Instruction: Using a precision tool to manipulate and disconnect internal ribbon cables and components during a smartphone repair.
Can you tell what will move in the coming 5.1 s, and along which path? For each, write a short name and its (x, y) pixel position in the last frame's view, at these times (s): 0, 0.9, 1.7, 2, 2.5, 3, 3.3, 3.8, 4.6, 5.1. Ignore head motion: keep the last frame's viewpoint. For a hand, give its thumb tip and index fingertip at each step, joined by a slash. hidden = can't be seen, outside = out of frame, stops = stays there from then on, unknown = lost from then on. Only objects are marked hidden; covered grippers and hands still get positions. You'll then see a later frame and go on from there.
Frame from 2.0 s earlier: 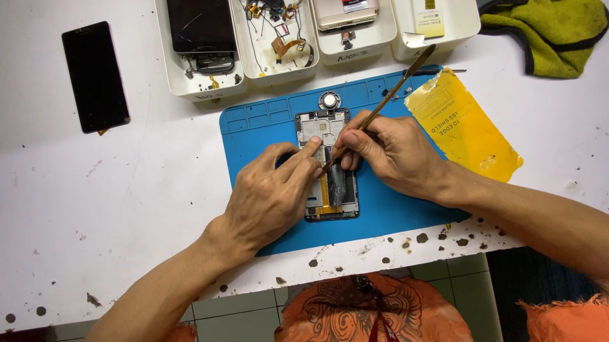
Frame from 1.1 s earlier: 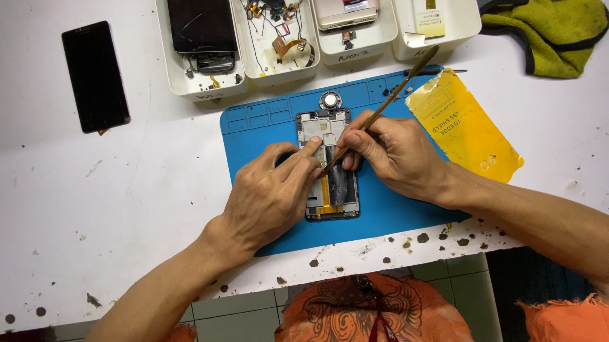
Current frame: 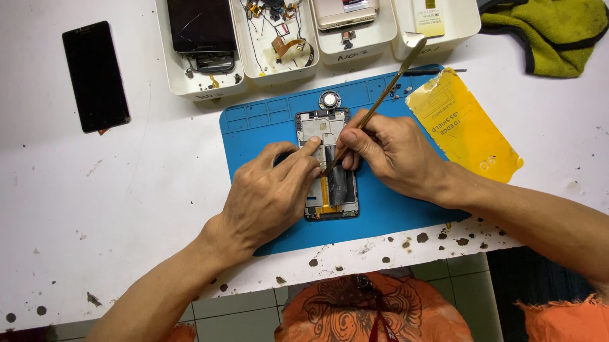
gold metal pry tool: (375, 107) (373, 108) (372, 108) (372, 111) (377, 107) (381, 111) (375, 110) (370, 106) (356, 105) (366, 117)
left hand: (316, 165)/(313, 168) (314, 164)/(312, 168) (314, 167)/(312, 169) (313, 170)/(313, 170) (334, 188)/(313, 168) (335, 188)/(314, 168) (321, 177)/(312, 172) (316, 177)/(309, 175) (298, 179)/(309, 182) (309, 188)/(314, 193)
right hand: (343, 129)/(338, 147) (342, 130)/(335, 146) (342, 128)/(335, 147) (344, 129)/(335, 146) (345, 132)/(344, 141) (348, 131)/(346, 140) (344, 135)/(343, 144) (340, 133)/(339, 143) (330, 135)/(331, 142) (340, 143)/(342, 152)

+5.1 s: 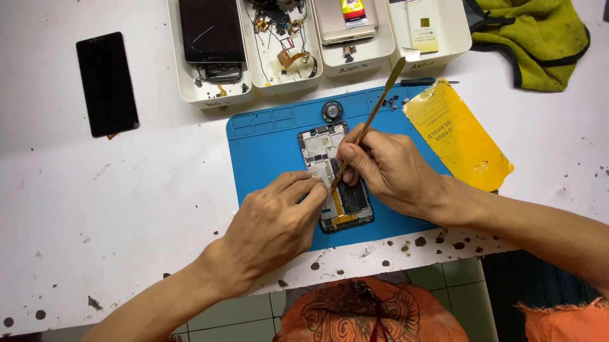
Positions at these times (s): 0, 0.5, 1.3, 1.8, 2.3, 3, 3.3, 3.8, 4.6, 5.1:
gold metal pry tool: (367, 124) (349, 119) (353, 112) (348, 113) stops
left hand: (312, 192)/(317, 197) (318, 186)/(321, 188) (319, 180)/(327, 183) (311, 184)/(325, 186) (313, 186)/(325, 186) (314, 189)/(325, 187) (314, 190)/(326, 188) stops
right hand: (343, 149)/(344, 157) (330, 152)/(333, 146) (332, 145)/(334, 132) (331, 144)/(331, 132) (330, 145)/(330, 133) (330, 146)/(327, 130) (330, 148)/(326, 135) (330, 147)/(332, 139) (330, 150)/(336, 145) (330, 147)/(333, 143)

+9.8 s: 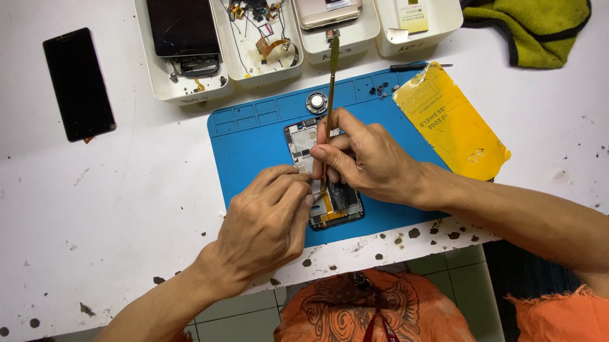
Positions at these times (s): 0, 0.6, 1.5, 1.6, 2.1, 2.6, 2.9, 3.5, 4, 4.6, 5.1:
gold metal pry tool: (329, 115) (331, 116) (332, 116) (332, 117) (334, 119) (344, 103) (350, 97) (365, 80) (437, 102) (443, 87) (450, 91)
opened smartphone with orange ribbon cable: (324, 174) (324, 174) (323, 174) (323, 173) (325, 175) (327, 175) (333, 175) (323, 173) (325, 172) (327, 177) (333, 183)
left hand: (309, 194)/(308, 193) (309, 195)/(307, 195) (309, 199)/(307, 197) (309, 199)/(308, 197) (309, 210)/(309, 206) (315, 225)/(314, 221) (317, 229)/(320, 223) (327, 237)/(325, 196) (288, 204)/(322, 158) (304, 195)/(319, 162) (322, 214)/(332, 157)
right hand: (313, 152)/(322, 146) (314, 154)/(321, 149) (316, 152)/(324, 149) (315, 155)/(323, 151) (317, 157)/(318, 151) (325, 131)/(318, 128) (330, 120)/(324, 118) (340, 106)/(336, 105) (387, 121)/(346, 140) (392, 101)/(360, 133) (425, 95)/(387, 128)

